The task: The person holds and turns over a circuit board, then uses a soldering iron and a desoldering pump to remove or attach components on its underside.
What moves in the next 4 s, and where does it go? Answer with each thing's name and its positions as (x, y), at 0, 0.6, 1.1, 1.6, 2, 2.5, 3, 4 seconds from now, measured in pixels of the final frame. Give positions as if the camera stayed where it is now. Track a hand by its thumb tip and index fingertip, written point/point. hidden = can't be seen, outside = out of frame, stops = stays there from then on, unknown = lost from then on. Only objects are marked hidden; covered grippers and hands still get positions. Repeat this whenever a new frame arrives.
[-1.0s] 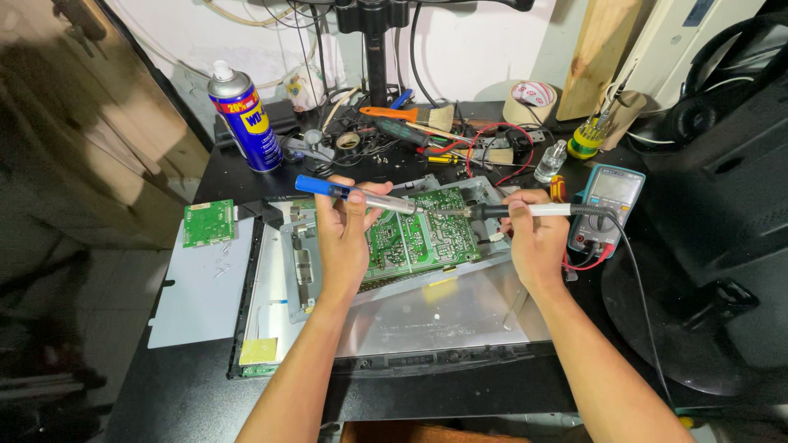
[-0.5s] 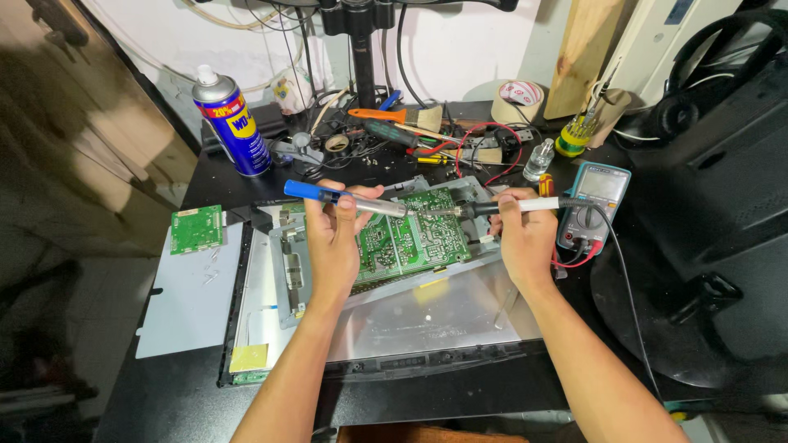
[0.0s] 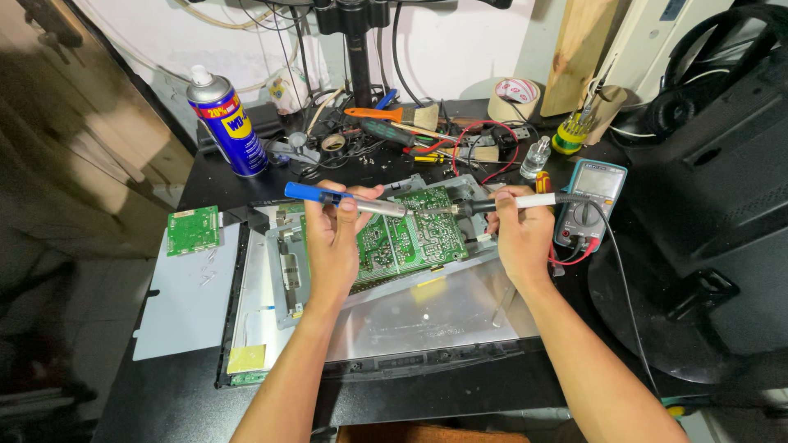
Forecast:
blue and silver desoldering pump: (346, 199) (354, 203) (356, 202) (359, 203) (361, 205) (368, 205) (298, 190) (123, 215)
left hand: (346, 198)/(345, 191) (359, 203)/(356, 192) (364, 206)/(358, 192) (368, 205)/(363, 193) (373, 207)/(367, 195) (383, 209)/(379, 197) (301, 190)/(297, 171) (129, 224)/(158, 228)

